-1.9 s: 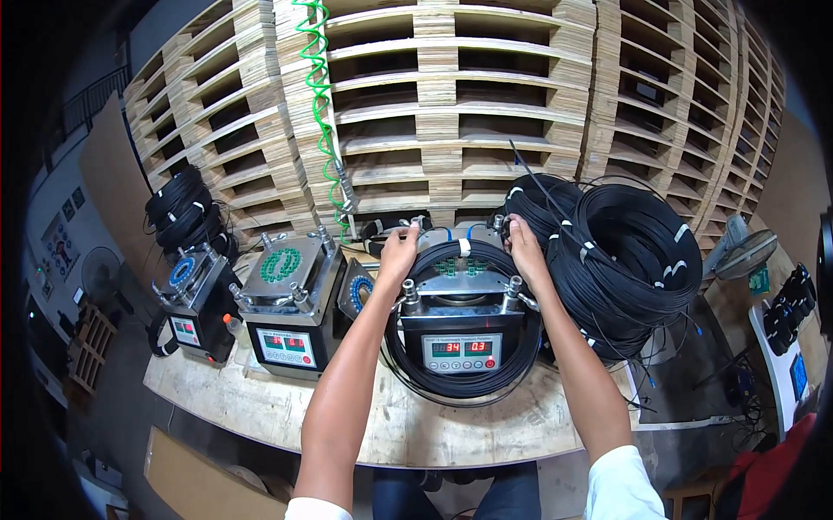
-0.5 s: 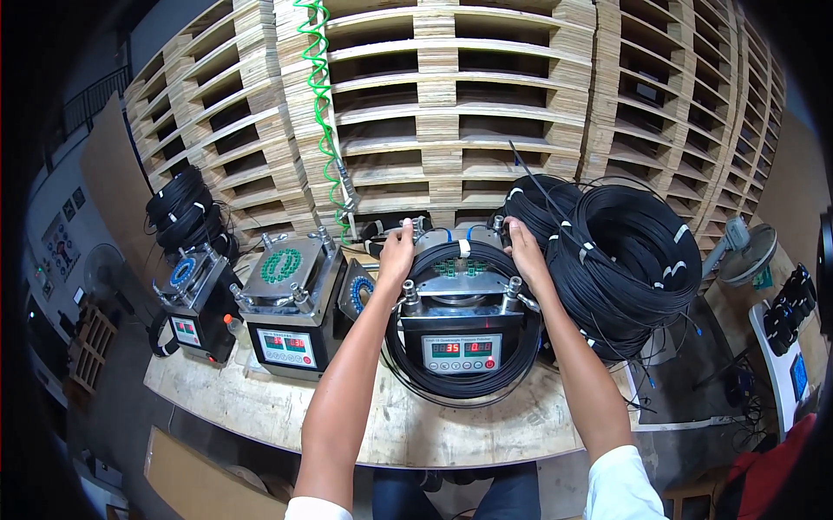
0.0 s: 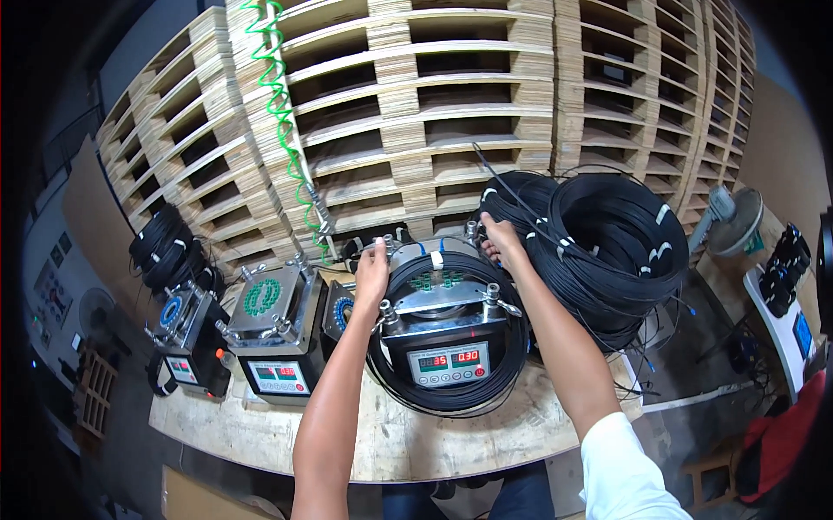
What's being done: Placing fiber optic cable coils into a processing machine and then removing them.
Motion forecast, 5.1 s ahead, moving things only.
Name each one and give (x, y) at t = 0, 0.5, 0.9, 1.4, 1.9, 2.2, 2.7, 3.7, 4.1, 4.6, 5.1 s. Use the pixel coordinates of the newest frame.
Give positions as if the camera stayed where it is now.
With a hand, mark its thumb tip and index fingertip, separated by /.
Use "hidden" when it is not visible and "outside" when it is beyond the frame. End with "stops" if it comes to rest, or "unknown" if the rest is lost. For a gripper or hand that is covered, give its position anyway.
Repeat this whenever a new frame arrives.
left hand: (380, 239)/(380, 253) (371, 239)/(370, 254) (369, 239)/(371, 254) (381, 238)/(380, 251) (380, 235)/(391, 244) (383, 228)/(391, 238) (391, 226)/(393, 231) (370, 324)/(364, 315) (412, 326)/(402, 322) (400, 318)/(374, 304) (411, 313)/(378, 285)
right hand: (481, 212)/(484, 233) (478, 207)/(471, 226) (472, 207)/(473, 219) (466, 224)/(459, 214) (481, 231)/(478, 222) (485, 231)/(480, 226) (481, 235)/(480, 228) (481, 231)/(481, 224) (481, 232)/(481, 225) (514, 261)/(516, 270) (508, 294)/(521, 272)

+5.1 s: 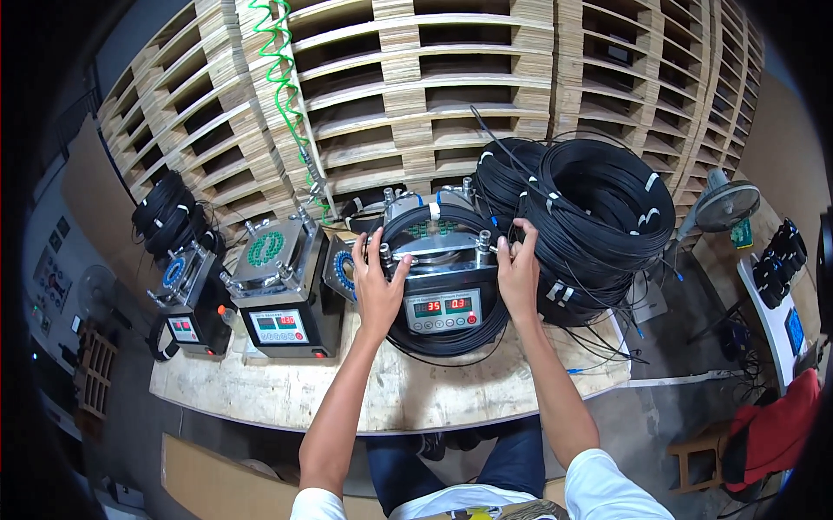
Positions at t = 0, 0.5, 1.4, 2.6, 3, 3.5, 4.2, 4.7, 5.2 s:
left hand: (409, 259)/(379, 232) (414, 263)/(376, 234) (407, 266)/(378, 238) (417, 204)/(414, 202) (385, 187)/(396, 194) (372, 195)/(385, 195) (380, 227)/(385, 211) (384, 270)/(381, 226) (377, 246)/(377, 206)
right hand: (502, 244)/(514, 224) (468, 273)/(474, 263) (442, 205)/(434, 200) (453, 203)/(451, 198) (454, 202)/(458, 197) (475, 176)/(463, 177) (473, 203)/(475, 198) (467, 234)/(468, 204) (474, 214)/(470, 186)

